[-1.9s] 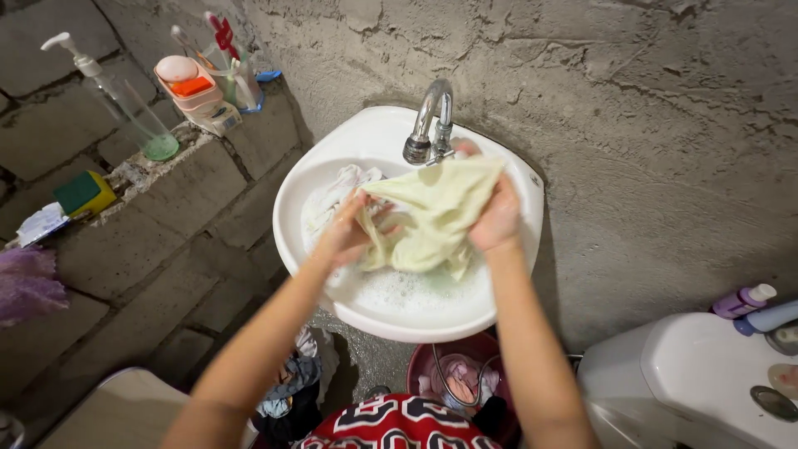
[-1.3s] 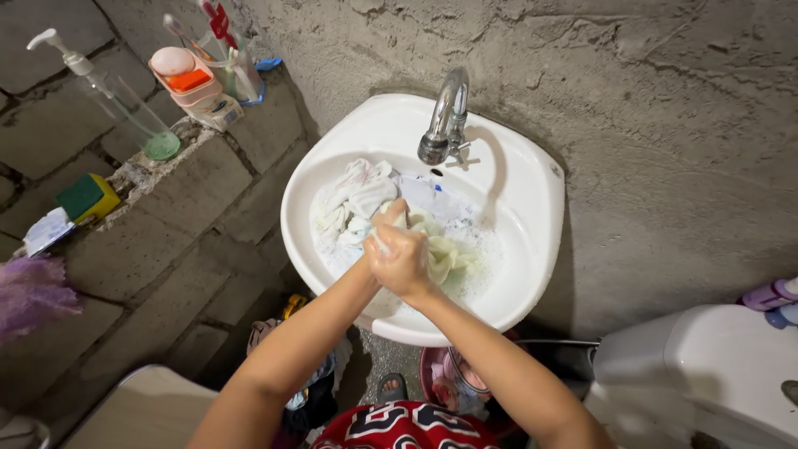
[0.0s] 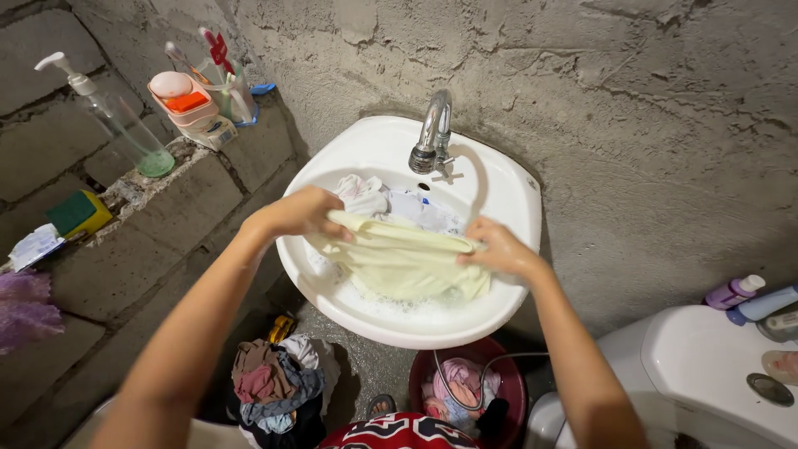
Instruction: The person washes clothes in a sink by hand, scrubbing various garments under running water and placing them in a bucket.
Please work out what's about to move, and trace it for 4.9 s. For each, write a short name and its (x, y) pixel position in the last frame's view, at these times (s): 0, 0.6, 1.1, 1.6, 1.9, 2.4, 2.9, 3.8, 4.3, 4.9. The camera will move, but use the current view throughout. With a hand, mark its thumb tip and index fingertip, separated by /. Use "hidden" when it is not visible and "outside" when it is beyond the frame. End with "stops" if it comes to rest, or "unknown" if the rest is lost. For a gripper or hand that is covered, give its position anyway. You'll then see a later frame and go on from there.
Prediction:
pale yellow garment: (405, 258) (422, 266) (431, 271) (420, 296) stops
white clothes: (365, 198) (365, 198) (365, 198) (372, 233) (379, 219) (362, 220) stops
light blue patterned garment: (277, 422) (277, 422) (277, 422) (277, 422) (277, 422) (277, 422) (277, 422) (277, 422) (277, 422) (263, 405)
bunch of grey, pink and brown clothes: (272, 378) (272, 378) (272, 378) (272, 378) (272, 378) (272, 378) (272, 378) (215, 370) (206, 377) (230, 367)
left hand: (348, 248)/(339, 221) (411, 218)/(421, 224) (410, 273)/(404, 256) (382, 254)/(388, 237) (379, 258)/(385, 226) (340, 292)/(363, 253) (297, 367)/(294, 349) (280, 419)/(280, 411) (270, 415)/(269, 411) (282, 408)/(243, 410)
right hand: (455, 258)/(452, 243) (416, 204)/(417, 213) (441, 229)/(460, 229) (435, 257)/(433, 247) (411, 234)/(401, 220) (422, 247)/(418, 239) (324, 307)/(317, 294) (253, 381)/(239, 359) (233, 367)/(232, 351) (272, 361)/(272, 347)

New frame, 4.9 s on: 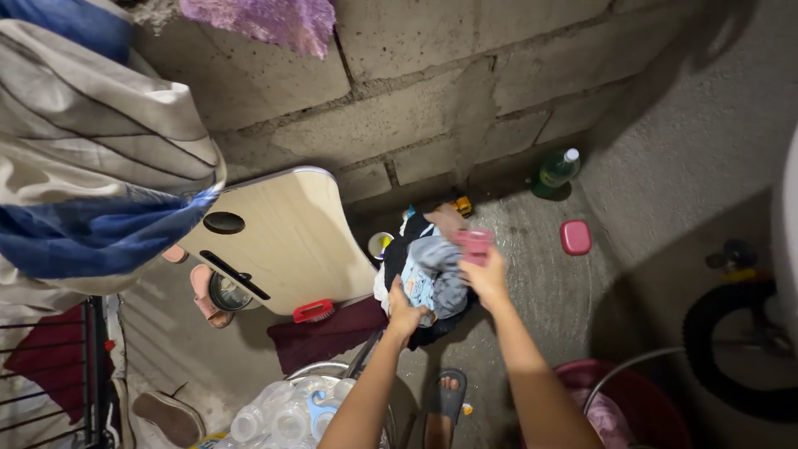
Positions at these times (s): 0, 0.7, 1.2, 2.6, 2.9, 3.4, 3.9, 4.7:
light blue patterned garment: (418, 287) (512, 284) hidden outside outside outside outside outside
bunch of grey, pink and brown clothes: (451, 252) (583, 294) hidden hidden hidden hidden hidden hidden
left hand: (431, 308)/(397, 272) (520, 316)/(528, 288) unknown
right hand: (461, 262)/(470, 248) (581, 303)/(586, 287) unknown

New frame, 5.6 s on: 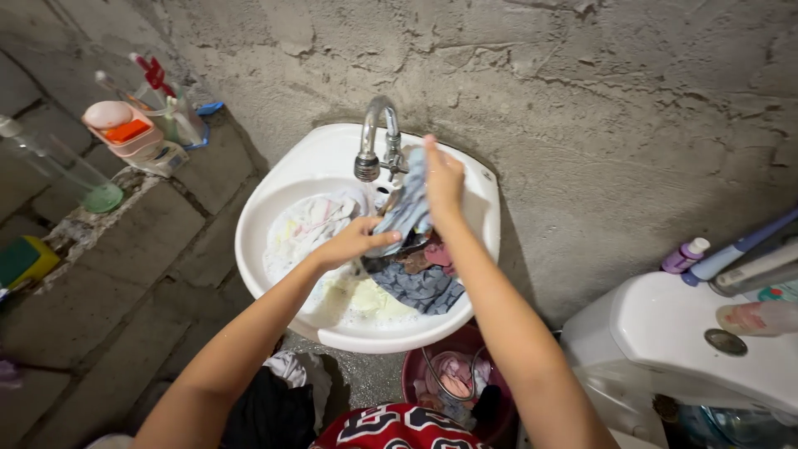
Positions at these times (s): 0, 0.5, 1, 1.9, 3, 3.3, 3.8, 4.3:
light blue patterned garment: (407, 210) (396, 254) (385, 228) (395, 259) (411, 207) (397, 235) (390, 235) (387, 241)
left hand: (387, 231)/(390, 233) (391, 212)/(401, 212) (372, 186)/(389, 204) (389, 210)/(399, 215) (395, 225)/(395, 214) (380, 194)/(391, 203) (365, 176)/(377, 194) (386, 178)/(395, 192)
right hand: (426, 145)/(421, 170) (374, 194)/(382, 199) (402, 173)/(410, 169) (384, 198)/(394, 195) (455, 133)/(451, 158) (432, 173)/(433, 189) (404, 197)/(399, 201) (390, 206)/(380, 219)

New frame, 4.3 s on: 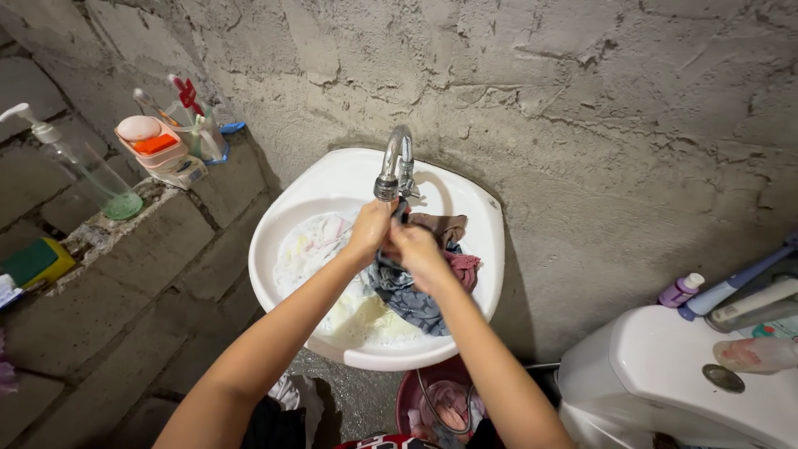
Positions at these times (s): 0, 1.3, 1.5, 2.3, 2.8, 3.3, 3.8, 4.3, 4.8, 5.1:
light blue patterned garment: (391, 259) (364, 250) (358, 244) (398, 277) (399, 252) (357, 273) (376, 302) (386, 303) stops
left hand: (394, 199)/(401, 213) (357, 212)/(370, 220) (353, 219)/(360, 217) (393, 226)/(405, 236) (388, 224)/(393, 213) (309, 238)/(309, 232) (382, 270)/(382, 270) (388, 205)/(406, 211) (378, 206)/(387, 203) (398, 212)/(412, 220)
right hand: (396, 225)/(386, 237) (370, 221)/(370, 218) (362, 206)/(359, 216) (391, 214)/(394, 220) (416, 219)/(419, 201) (417, 257)/(416, 259) (391, 252)/(389, 255) (399, 218)/(383, 221) (385, 216)/(377, 207) (392, 207)/(391, 207)

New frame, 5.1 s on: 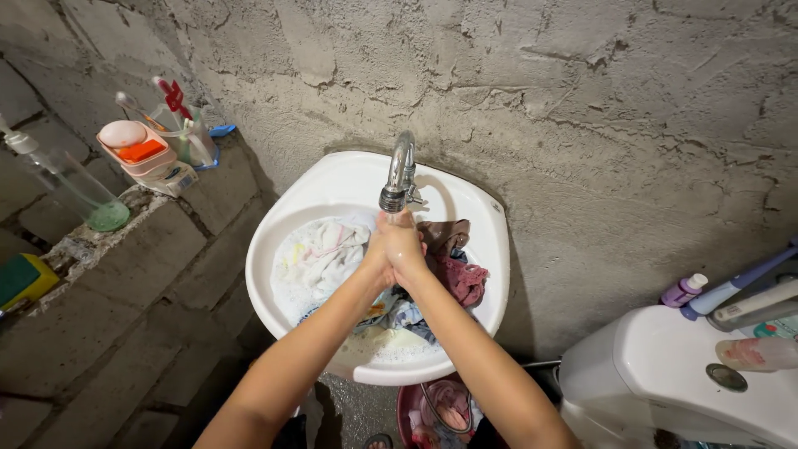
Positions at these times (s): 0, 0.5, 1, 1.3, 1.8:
left hand: (395, 214)/(409, 221) (395, 220)/(407, 225) (368, 216)/(383, 212) (386, 221)/(393, 225) (392, 223)/(398, 226)
right hand: (389, 210)/(388, 208) (391, 206)/(381, 213) (379, 218)/(367, 220) (366, 216)/(372, 228) (357, 213)/(380, 222)

